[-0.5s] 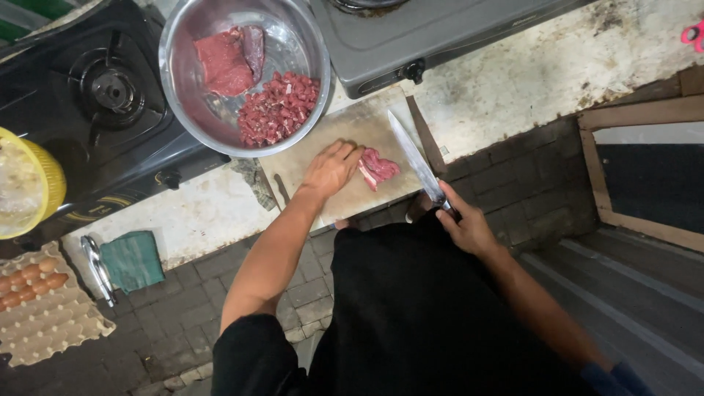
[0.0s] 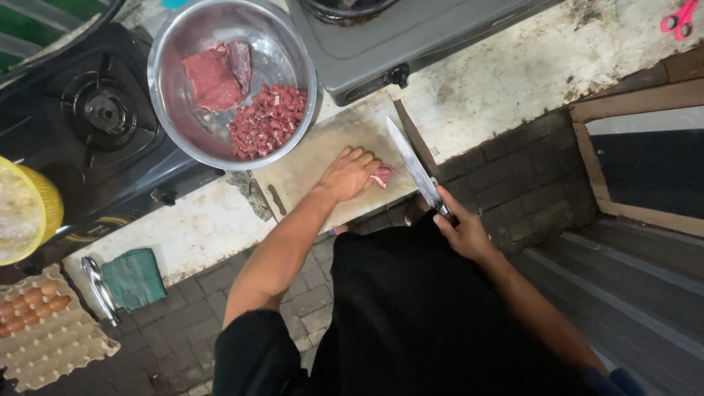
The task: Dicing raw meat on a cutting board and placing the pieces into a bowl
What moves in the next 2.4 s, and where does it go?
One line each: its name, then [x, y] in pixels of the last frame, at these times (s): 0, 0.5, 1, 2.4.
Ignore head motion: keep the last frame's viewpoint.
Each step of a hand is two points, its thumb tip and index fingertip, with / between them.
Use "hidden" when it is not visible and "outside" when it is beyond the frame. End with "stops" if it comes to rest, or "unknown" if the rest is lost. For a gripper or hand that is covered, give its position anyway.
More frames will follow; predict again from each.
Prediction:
kitchen knife with black handle: [417, 171] [402, 169] [397, 176] [386, 176]
small slab of raw red meat: [380, 174] [356, 170] [361, 174] [347, 182]
left hand: [374, 180]/[379, 166] [360, 183]/[346, 161] [373, 181]/[360, 151] [340, 171]/[342, 166]
right hand: [434, 215]/[436, 182] [427, 215]/[424, 183] [425, 218]/[421, 188] [416, 216]/[411, 187]

